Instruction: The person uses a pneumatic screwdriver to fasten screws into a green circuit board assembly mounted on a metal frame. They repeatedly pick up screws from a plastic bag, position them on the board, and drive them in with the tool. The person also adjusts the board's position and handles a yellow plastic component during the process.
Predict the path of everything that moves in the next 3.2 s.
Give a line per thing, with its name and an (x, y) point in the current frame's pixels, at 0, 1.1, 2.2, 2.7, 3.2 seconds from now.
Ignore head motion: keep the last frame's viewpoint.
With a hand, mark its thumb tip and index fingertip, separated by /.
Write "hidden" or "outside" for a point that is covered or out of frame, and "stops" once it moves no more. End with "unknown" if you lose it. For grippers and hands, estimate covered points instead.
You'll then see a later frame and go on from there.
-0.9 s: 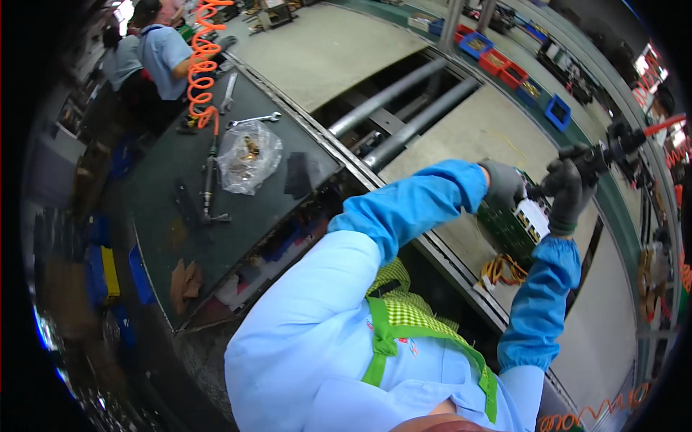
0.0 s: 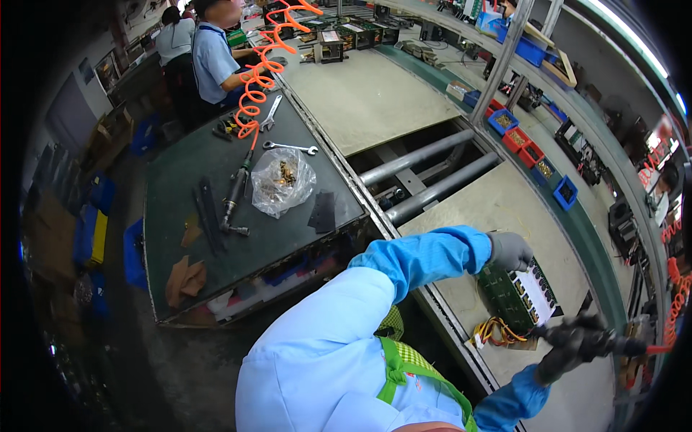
black pneumatic screwdriver: (589, 341) (606, 339) (593, 294) (591, 264) (595, 270)
left hand: (524, 268)/(524, 264) (538, 285)/(543, 285) (513, 286)/(520, 288) stops
right hand: (577, 328)/(592, 313) (592, 321)/(609, 313) (574, 279)/(593, 270) (576, 256)/(585, 253) (582, 262)/(592, 255)

